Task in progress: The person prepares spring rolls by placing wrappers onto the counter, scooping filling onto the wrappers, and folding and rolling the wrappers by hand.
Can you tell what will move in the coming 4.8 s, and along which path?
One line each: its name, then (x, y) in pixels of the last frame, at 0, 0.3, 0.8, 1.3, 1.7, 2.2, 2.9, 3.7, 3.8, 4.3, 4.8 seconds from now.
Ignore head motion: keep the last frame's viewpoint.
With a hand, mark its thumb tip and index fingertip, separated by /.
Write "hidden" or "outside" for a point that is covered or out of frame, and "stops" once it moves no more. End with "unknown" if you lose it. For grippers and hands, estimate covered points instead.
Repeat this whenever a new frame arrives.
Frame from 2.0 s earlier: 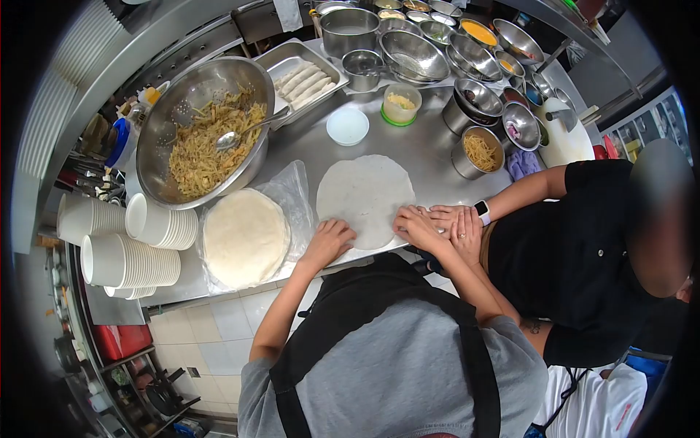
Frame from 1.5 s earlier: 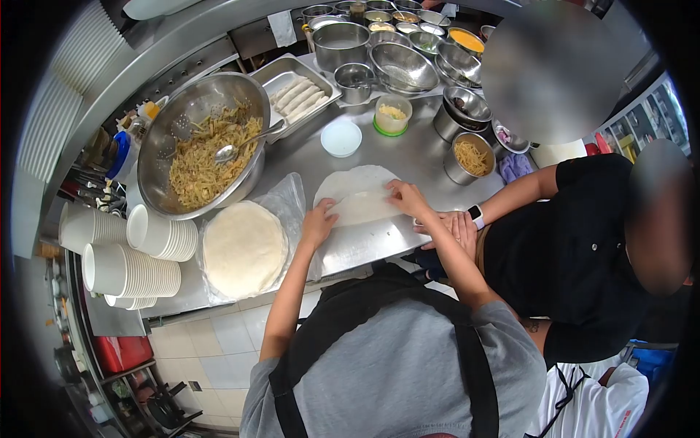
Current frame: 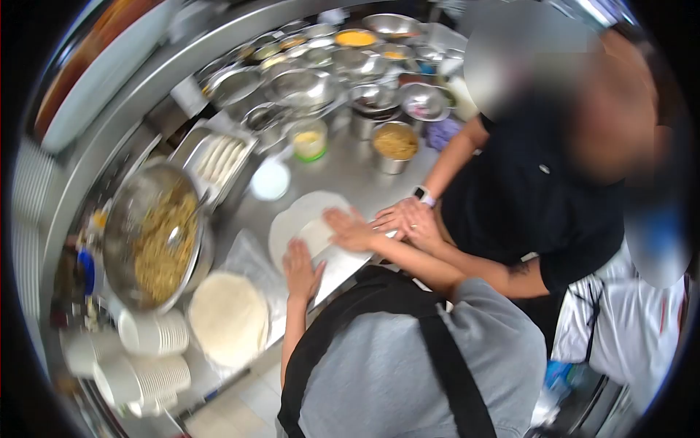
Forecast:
thin round spring roll wrapper: (312, 228) (314, 225) (310, 226) (302, 230) (311, 225) (312, 208) (313, 216) (313, 218) (309, 210) (318, 241) (315, 241)
left hand: (322, 265)/(299, 242) (317, 257)/(309, 236) (339, 234)/(329, 222) (335, 246)/(327, 231) (326, 221)/(330, 203) (280, 194)/(285, 183) (282, 233)/(273, 204) (260, 232)/(260, 231) (265, 240)/(264, 236) (302, 273)/(297, 266) (291, 252)/(288, 250)
right hand: (330, 240)/(324, 216) (348, 226)/(341, 218) (343, 220)/(344, 216) (270, 214)/(264, 205) (333, 248)/(337, 248) (295, 232)/(309, 212) (280, 204)/(279, 199) (328, 187)/(328, 185) (331, 194)/(330, 190) (327, 233)/(325, 229) (317, 230)/(314, 226)

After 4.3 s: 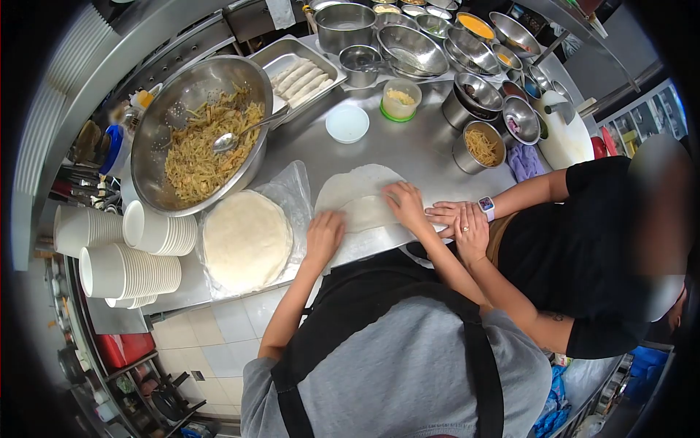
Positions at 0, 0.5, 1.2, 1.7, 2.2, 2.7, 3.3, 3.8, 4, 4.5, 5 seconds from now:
metal serving spoon: (237, 135) (237, 135) (237, 135) (237, 135) (237, 136) (236, 139) (228, 105) (382, 194) (383, 195) (261, 125) (213, 147)
portion of shredded vegetable filling: hidden hidden hidden hidden hidden hidden (187, 127) (366, 199) (368, 203) (362, 215) (362, 215)
left hand: (344, 228)/(342, 219) (340, 203)/(338, 199) (337, 212)/(336, 197) (321, 214)/(323, 205) (194, 189)/(184, 178) (204, 176)/(197, 166) (192, 133)/(180, 123) (357, 207)/(351, 199) (363, 213)/(357, 205) (342, 205)/(342, 202) (337, 213)/(340, 207)
right hand: (384, 200)/(385, 195) (375, 192)/(374, 187) (379, 193)/(378, 185) (322, 152)/(315, 144) (251, 127)/(248, 126) (234, 138)/(235, 137) (243, 98)/(240, 96) (400, 194)/(400, 195) (403, 202)/(407, 204) (294, 130)/(297, 126) (236, 151)/(236, 146)

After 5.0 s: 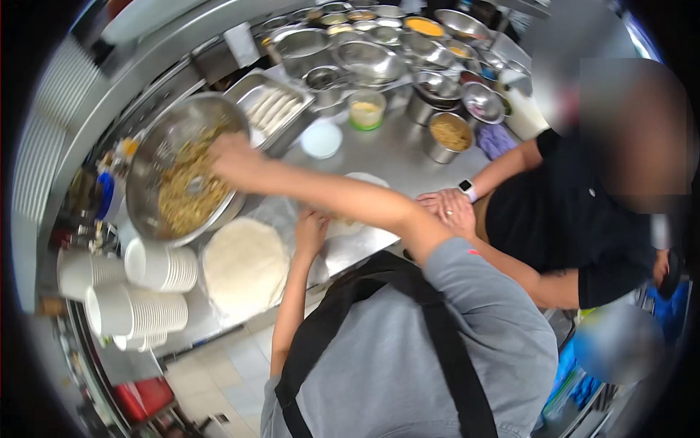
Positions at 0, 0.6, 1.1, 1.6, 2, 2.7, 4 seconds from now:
portion of shredded vegetable filling: (347, 221) (348, 207) stops
left hand: (326, 223)/(327, 217) (341, 223)/(339, 218) (342, 224)/(336, 205) (347, 221)/(343, 208) (333, 224)/(330, 208) (342, 224)/(339, 210) (339, 229)/(332, 212)
right hand: (224, 174)/(223, 170) (360, 213)/(357, 207) (363, 211)/(360, 201) (363, 216)/(358, 203) (359, 219)/(355, 203) (361, 223)/(353, 202) (365, 219)/(358, 199)

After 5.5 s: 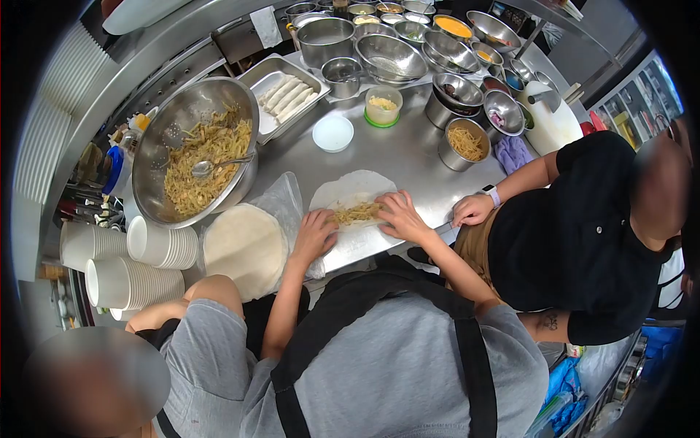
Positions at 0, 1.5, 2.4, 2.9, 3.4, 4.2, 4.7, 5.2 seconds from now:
thin round spring roll wrapper: (354, 201) (351, 199) (361, 191) (326, 193) (313, 199) (349, 186) (347, 186) (339, 185)
left hand: (334, 236)/(334, 227) (349, 228)/(349, 223) (346, 201)/(344, 196) (350, 214)/(352, 202) (350, 210)/(356, 202) (353, 202)/(363, 190) (360, 208)/(372, 195) (361, 209)/(371, 195)
right hand: (383, 225)/(379, 216) (378, 209)/(379, 207) (367, 214)/(360, 204) (365, 209)/(357, 200) (369, 209)/(360, 201) (362, 195)/(359, 191) (387, 195)/(381, 188) (382, 202)/(378, 193)

